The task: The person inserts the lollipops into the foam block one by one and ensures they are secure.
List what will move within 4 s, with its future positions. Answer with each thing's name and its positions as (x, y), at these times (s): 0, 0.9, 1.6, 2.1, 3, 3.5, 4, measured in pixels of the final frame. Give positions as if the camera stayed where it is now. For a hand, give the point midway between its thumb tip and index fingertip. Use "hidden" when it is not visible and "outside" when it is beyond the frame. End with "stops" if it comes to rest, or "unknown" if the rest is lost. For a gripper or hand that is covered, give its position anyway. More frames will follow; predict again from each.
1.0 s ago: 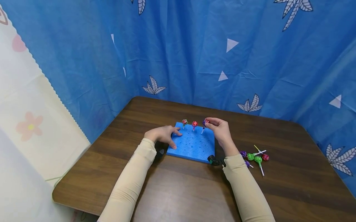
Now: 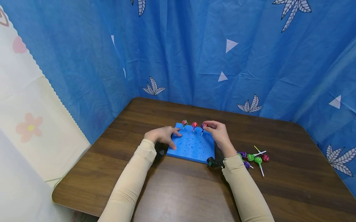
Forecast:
right hand: (204, 125) (204, 126) (204, 126) (207, 124) (231, 122) (252, 128) (264, 141)

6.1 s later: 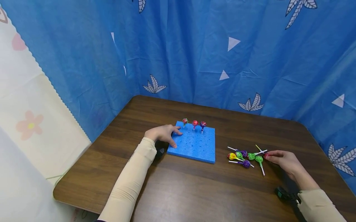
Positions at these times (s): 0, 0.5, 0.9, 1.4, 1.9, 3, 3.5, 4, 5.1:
red lollipop with yellow stick: (265, 155) (269, 152) (270, 147) (262, 141) (257, 137) (239, 127) (229, 126) (221, 126) (209, 127)
right hand: (268, 158) (271, 155) (271, 149) (265, 142) (261, 137) (244, 123) (233, 122) (224, 122) (212, 123)

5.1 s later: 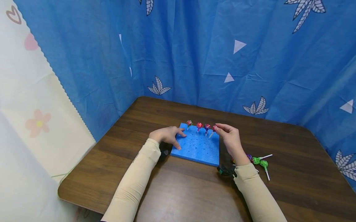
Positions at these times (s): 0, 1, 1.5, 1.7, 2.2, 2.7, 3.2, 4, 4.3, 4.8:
right hand: (217, 126) (213, 130) (213, 131) (213, 131) (214, 130) (223, 129) (239, 136) (270, 152) (269, 157) (265, 162)

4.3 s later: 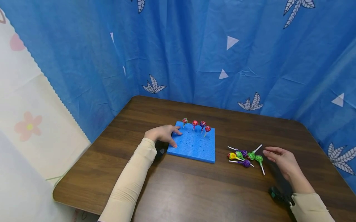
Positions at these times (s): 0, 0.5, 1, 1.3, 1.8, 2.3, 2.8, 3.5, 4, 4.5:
green wrapped lollipop: (260, 160) (260, 160) (259, 160) (259, 159) (259, 156) (256, 151) (249, 145) (235, 136) (226, 134) (215, 131)
right hand: (264, 151) (261, 156) (259, 157) (261, 156) (260, 154) (256, 149) (248, 142) (235, 134) (226, 131) (217, 129)

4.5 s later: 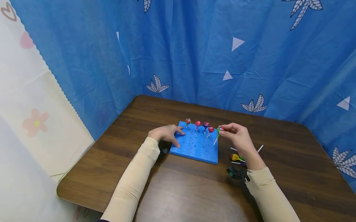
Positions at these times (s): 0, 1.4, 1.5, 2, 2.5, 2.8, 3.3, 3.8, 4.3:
green wrapped lollipop: (219, 132) (197, 128) (197, 127) (195, 128) (194, 129) stops
right hand: (220, 130) (198, 126) (197, 125) (195, 127) (193, 127) stops

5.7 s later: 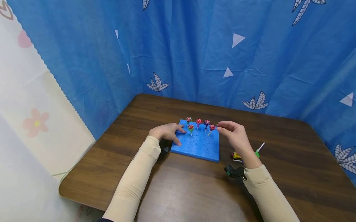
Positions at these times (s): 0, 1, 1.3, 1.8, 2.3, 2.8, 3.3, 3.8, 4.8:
purple wrapped lollipop: (247, 152) (247, 152) (247, 152) (247, 151) (247, 151) (247, 151) (247, 149) (246, 146) (243, 141)
right hand: (219, 126) (249, 143) (248, 149) (248, 152) (248, 153) (247, 154) (248, 152) (247, 148) (245, 142)

